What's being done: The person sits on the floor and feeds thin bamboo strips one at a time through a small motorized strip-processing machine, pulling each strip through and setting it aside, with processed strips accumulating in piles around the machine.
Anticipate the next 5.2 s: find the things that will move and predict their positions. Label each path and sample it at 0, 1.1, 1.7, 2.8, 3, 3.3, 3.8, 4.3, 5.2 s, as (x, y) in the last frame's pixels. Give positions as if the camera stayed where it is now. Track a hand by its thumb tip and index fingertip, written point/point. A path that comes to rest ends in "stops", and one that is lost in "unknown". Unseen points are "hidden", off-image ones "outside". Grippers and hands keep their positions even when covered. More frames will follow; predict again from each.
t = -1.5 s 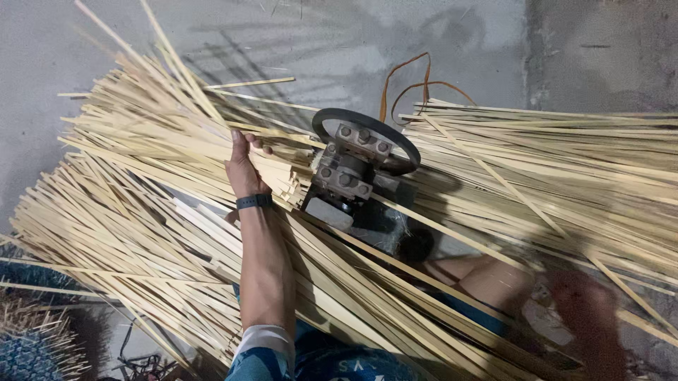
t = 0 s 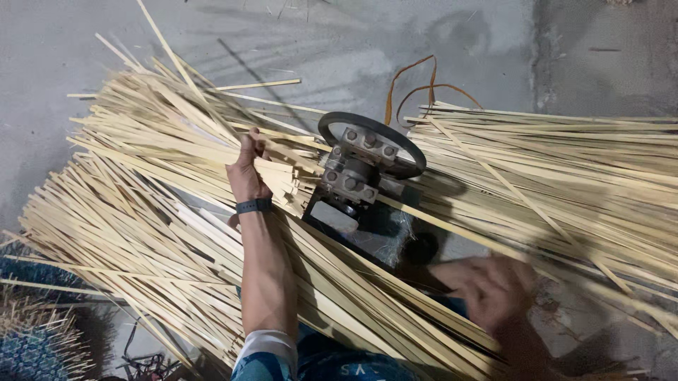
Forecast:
bunch of thin bamboo strips: (207, 132) (198, 127) (119, 154) (26, 288) (55, 303) (116, 268) hidden hidden hidden
large bundle of wide bamboo strips: (381, 307) (381, 307) (381, 307) (381, 307) (381, 307) (381, 307) (378, 289) (371, 293) (414, 310)
bamboo strip: hidden (500, 257) (428, 210) hidden hidden hidden hidden hidden hidden
left hand: (244, 137)/(252, 133) (228, 130)/(243, 130) (197, 140)/(190, 137) (134, 268)/(129, 264) (163, 304)/(145, 309) (201, 265)/(137, 296) (309, 193)/(298, 174) (248, 264)/(218, 227) (289, 145)/(281, 136)
right hand: (458, 272)/(458, 260) (521, 278)/(517, 263) (423, 289)/(422, 276) (426, 267)/(422, 268) (422, 254)/(417, 244) (431, 272)/(423, 265) (419, 278)/(420, 269) (398, 296)/(419, 276) (541, 286)/(556, 278)

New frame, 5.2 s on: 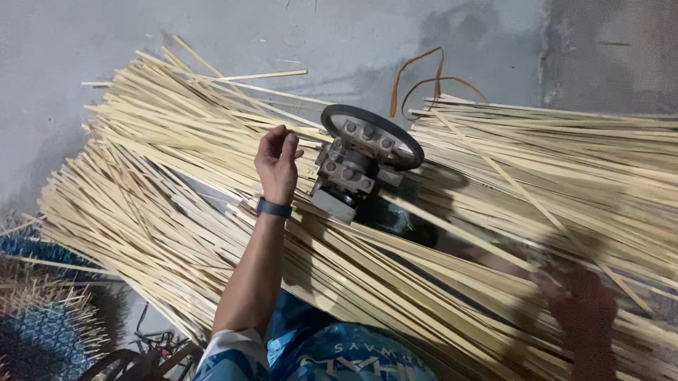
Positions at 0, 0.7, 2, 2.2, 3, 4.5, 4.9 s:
bamboo strip: (509, 257) (445, 223) (248, 107) (257, 109) hidden hidden hidden
bamboo strip: hidden (462, 265) (381, 187) (259, 122) (229, 118) hidden hidden
bamboo strip: hidden hidden (456, 265) (464, 272) (493, 252) (220, 105) (246, 90)
bamboo strip: hidden hidden hidden hidden (476, 277) (490, 246) (405, 200)
left hand: (293, 135)/(286, 126) (287, 129)/(294, 131) (276, 128)/(283, 132) (277, 130)/(285, 131) (241, 122)/(260, 128) (241, 127)/(258, 125) (279, 129)/(284, 140)
right hand: (537, 278)/(551, 272) (434, 263)/(433, 260) (429, 255)/(428, 249) (440, 266)/(443, 263) (512, 263)/(515, 254) (445, 243)/(445, 219) (418, 262)/(419, 253)

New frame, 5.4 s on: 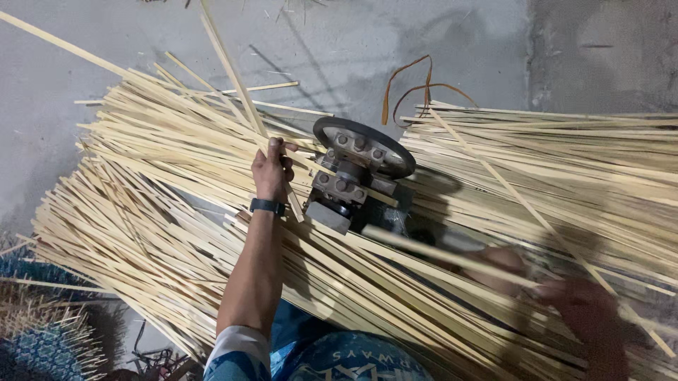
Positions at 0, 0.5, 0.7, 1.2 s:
bamboo strip: (247, 106) (206, 108) (225, 115) (242, 112)
bamboo strip: (201, 108) (206, 121) (230, 125) (245, 117)
bamboo strip: (530, 284) (483, 245) (423, 222) (198, 112)
bamboo strip: hidden (458, 278) (456, 275) (511, 287)
left hand: (274, 137)/(281, 143) (228, 138)/(250, 140) (265, 140)/(267, 147) (269, 137)/(273, 147)
right hand: (541, 291)/(544, 286) (444, 259)/(450, 243) (420, 273)/(424, 265) (550, 280)/(548, 286)

